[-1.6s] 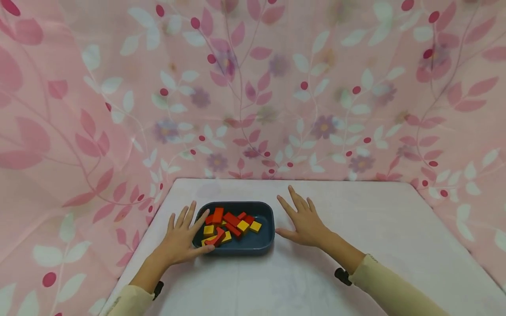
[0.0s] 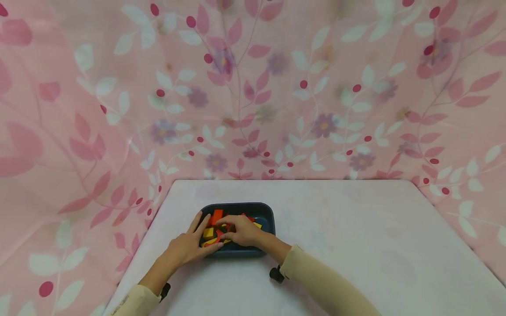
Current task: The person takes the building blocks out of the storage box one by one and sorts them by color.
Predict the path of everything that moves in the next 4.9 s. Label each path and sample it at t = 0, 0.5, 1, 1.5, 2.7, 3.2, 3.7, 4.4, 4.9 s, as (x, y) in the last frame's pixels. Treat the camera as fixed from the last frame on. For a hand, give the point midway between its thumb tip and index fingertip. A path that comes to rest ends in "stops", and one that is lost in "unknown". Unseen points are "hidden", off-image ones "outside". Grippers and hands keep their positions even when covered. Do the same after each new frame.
dark blue storage box: (235, 230) (224, 233) (222, 234) (216, 236) (211, 238) stops
thick red rectangular block: (219, 235) (207, 241) (205, 238) (212, 229) (251, 195) (260, 204) stops
left hand: (212, 230) (201, 235) (198, 235) (192, 237) (186, 240) stops
right hand: (215, 233) (201, 245) (202, 244) (210, 235) (250, 199) (259, 207) (262, 207) stops

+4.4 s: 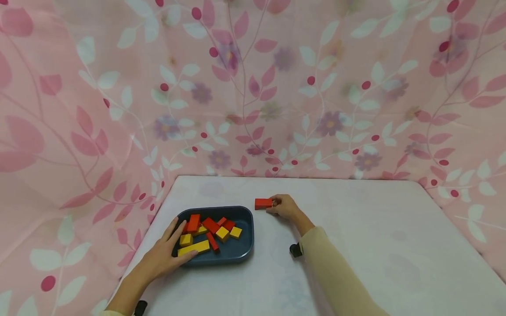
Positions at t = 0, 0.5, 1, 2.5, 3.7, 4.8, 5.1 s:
right hand: (266, 206) (266, 206) (267, 206) (259, 200) (208, 223) (193, 227) (189, 230)

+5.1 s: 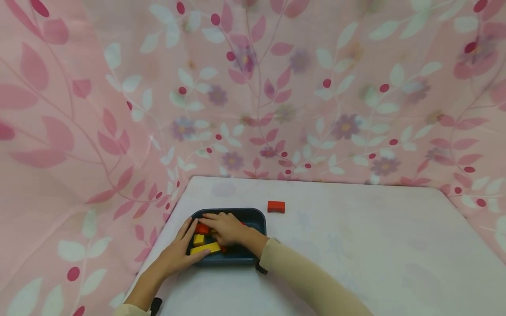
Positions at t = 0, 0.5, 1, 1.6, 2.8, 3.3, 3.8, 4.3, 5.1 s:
flat orange-red block: (204, 227) (207, 227) (211, 222) (219, 221) (248, 218) (269, 218) (289, 219) (298, 215) (297, 211)
right hand: (202, 229) (202, 230) (206, 225) (215, 226) (245, 223) (265, 222) (286, 222) (296, 219) (297, 214)

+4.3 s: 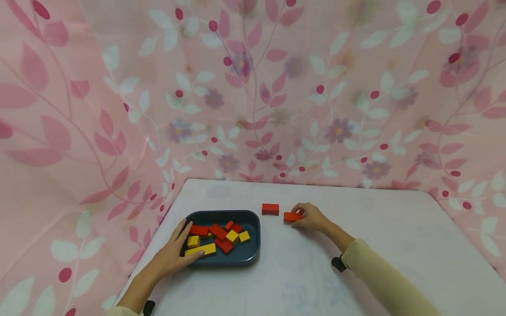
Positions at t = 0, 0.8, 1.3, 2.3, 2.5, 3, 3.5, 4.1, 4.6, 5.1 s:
right hand: (290, 221) (292, 216) (292, 215) (289, 214) (289, 214) (291, 208) (280, 207) (258, 216) (237, 223) (215, 228)

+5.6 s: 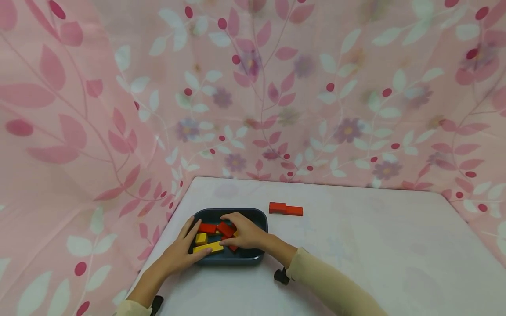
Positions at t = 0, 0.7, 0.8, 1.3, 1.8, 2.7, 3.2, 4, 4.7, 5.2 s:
red rectangular block: (225, 230) (225, 229) (225, 228) (225, 230) (225, 226) (223, 227) (221, 229) (247, 225) (294, 226) (312, 225)
right hand: (218, 232) (217, 233) (217, 231) (220, 234) (219, 228) (218, 231) (216, 231) (243, 229) (291, 230) (310, 230)

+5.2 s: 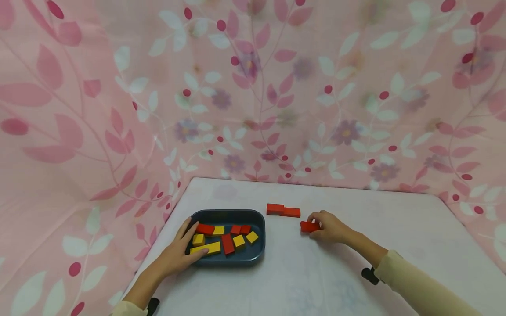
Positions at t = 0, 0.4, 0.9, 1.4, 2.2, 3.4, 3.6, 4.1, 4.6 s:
red rectangular block: (310, 226) (312, 221) (314, 216) (311, 214) stops
right hand: (308, 232) (311, 225) (313, 219) (313, 217) (311, 216) (311, 214) (312, 204) (300, 208) (272, 213)

